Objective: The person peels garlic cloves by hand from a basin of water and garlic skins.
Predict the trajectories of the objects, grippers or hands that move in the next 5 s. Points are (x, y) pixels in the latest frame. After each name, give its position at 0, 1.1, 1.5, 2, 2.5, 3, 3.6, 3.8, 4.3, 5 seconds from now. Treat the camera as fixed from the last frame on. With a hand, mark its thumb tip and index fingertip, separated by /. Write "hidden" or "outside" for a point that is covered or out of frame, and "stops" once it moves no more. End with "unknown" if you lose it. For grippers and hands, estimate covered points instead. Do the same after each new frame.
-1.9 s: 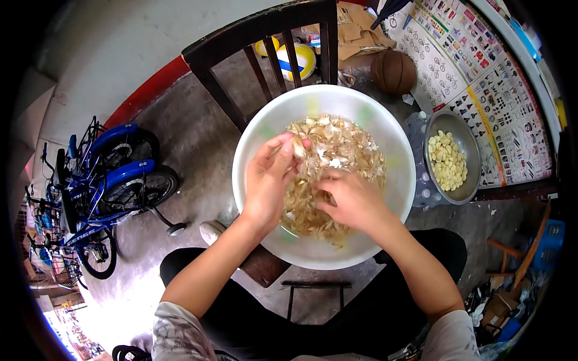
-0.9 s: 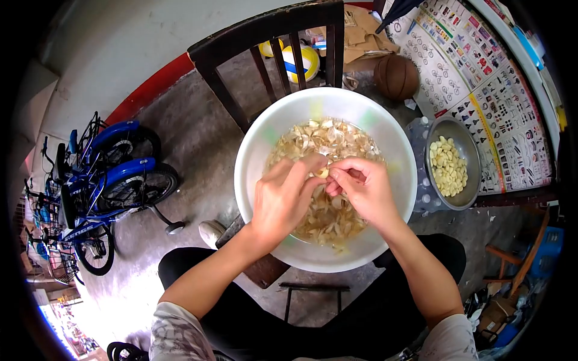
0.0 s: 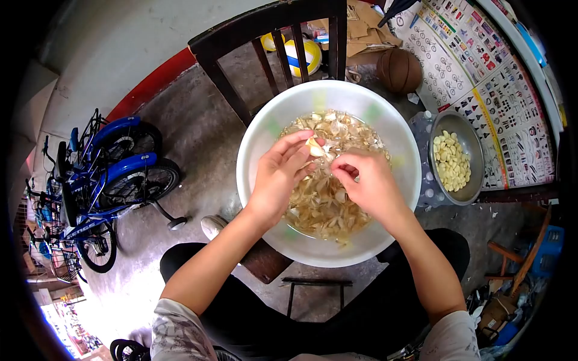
pale garlic clove: (314, 147) (323, 154) (305, 146) (318, 152) (322, 158) (325, 161) (324, 165) (323, 161) (321, 161) (317, 155)
left hand: (307, 148)/(311, 134) (322, 162)/(321, 145) (310, 153)/(307, 143) (307, 148)/(309, 142) (317, 155)/(319, 149) (322, 158)/(329, 150) (322, 161)/(329, 151) (318, 161)/(323, 150) (318, 163)/(321, 151) (313, 154)/(320, 147)
right hand: (343, 171)/(336, 170) (338, 166)/(338, 163) (336, 167)/(337, 163) (340, 172)/(338, 164) (337, 163)/(338, 163) (334, 176)/(339, 171) (356, 175)/(355, 175) (339, 176)/(341, 172) (335, 170)/(337, 169) (340, 166)/(342, 164)

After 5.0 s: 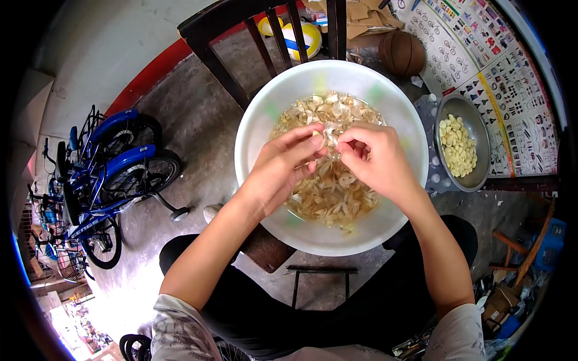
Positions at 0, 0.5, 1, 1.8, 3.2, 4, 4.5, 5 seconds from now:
pale garlic clove: (318, 137) hidden hidden hidden hidden hidden (273, 141) (267, 149)
left hand: (313, 136)/(321, 129) (284, 171)/(286, 171) (268, 150)/(264, 151) (242, 164)/(255, 163) (272, 172)/(267, 169) (293, 179)/(289, 176) (268, 121)/(279, 141) (295, 146)/(293, 144)
right hand: (342, 149)/(344, 147) (345, 192)/(340, 189) (329, 187)/(336, 191) (293, 168)/(293, 163) (321, 179)/(315, 169) (350, 159)/(355, 156) (327, 180)/(335, 183) (345, 190)/(338, 185)

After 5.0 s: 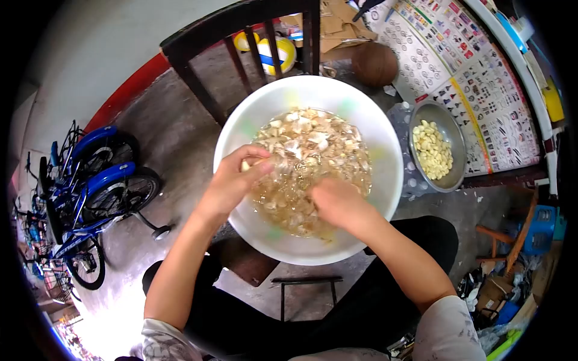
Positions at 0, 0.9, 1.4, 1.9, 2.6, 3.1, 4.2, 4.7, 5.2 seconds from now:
pale garlic clove: (246, 165) (254, 173) (258, 176) hidden hidden (254, 171) (266, 177) (258, 174) (265, 178)
pale garlic clove: hidden (284, 158) (293, 169) (287, 162) (295, 168) (282, 155) (293, 163) (287, 159) (289, 167)
left hand: (273, 161)/(270, 159) (283, 170)/(279, 156) (285, 170)/(286, 157) (280, 169)/(285, 153) (287, 178)/(294, 157) (274, 155)/(286, 145) (296, 174)/(298, 159) (290, 170)/(287, 154) (289, 176)/(283, 163)
right hand: (323, 200)/(316, 197) (291, 166)/(288, 148) (298, 158)/(297, 151) (296, 167)/(292, 156) (299, 175)/(300, 163) (305, 172)/(306, 162) (305, 164)/(309, 161) (297, 163)/(296, 144) (298, 167)/(298, 161)

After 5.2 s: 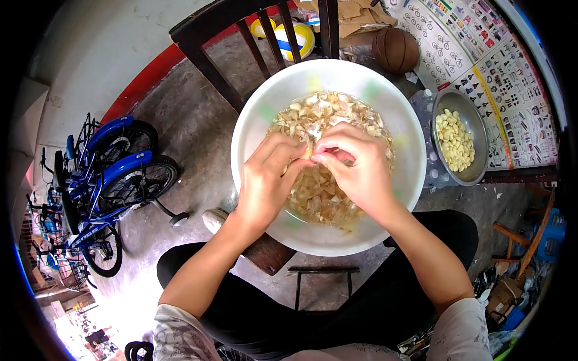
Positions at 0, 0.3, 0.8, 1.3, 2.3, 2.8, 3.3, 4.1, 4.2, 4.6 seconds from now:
pale garlic clove: (282, 164) (286, 167) (284, 168) (280, 154) (284, 159) (274, 155) hidden hidden hidden hidden
pale garlic clove: (307, 153) (309, 154) (306, 159) (308, 146) (306, 155) (304, 147) (264, 124) hidden hidden hidden
left hand: (308, 163)/(301, 149) (310, 163)/(302, 151) (310, 170)/(299, 160) (308, 150)/(310, 145) (313, 170)/(310, 147) (297, 147)/(301, 138) (257, 123)/(268, 114) (263, 129)/(276, 132) (259, 133)/(272, 136) (258, 137)/(271, 142)
right hand: (317, 154)/(317, 147) (317, 153)/(316, 143) (314, 163)/(317, 159) (317, 153)/(325, 150) (322, 155)/(322, 149) (319, 159)/(322, 156) (316, 170)/(320, 166) (291, 194)/(289, 163) (281, 196)/(283, 160) (276, 184)/(272, 181)

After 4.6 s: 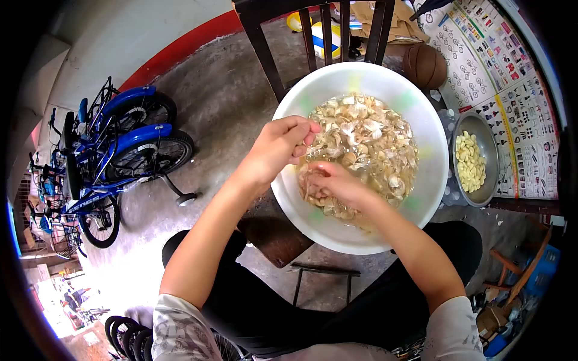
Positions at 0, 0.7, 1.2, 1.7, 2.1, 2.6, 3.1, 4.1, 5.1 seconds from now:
small garlic clove: hidden hidden hidden hidden (335, 169) (356, 157) (348, 144) (352, 149) (352, 152)
left hand: (307, 125)/(317, 132) (313, 138)/(318, 141) (315, 140)/(319, 140) (316, 146)/(316, 146) (321, 147)/(318, 148) (345, 160)/(342, 153) (344, 151)/(341, 143) (352, 156)/(346, 149) (353, 160)/(347, 148)
right hand: (306, 176)/(301, 173) (383, 167)/(383, 164) (388, 168)/(372, 155) (326, 203)/(320, 188) (340, 174)/(333, 164) (362, 149)/(353, 148) (361, 162)/(366, 165) (355, 160)/(353, 150) (359, 154)/(364, 155)

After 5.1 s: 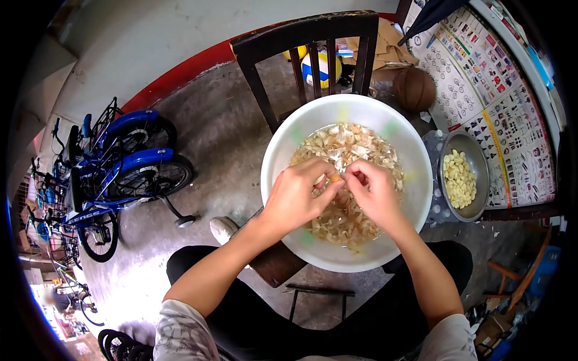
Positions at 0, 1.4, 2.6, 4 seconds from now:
small garlic clove: (336, 179) (320, 156) (337, 182) (342, 185)
left hand: (337, 187)/(331, 176) (324, 161)/(332, 163) (337, 191)/(330, 182) (334, 192)/(335, 181)

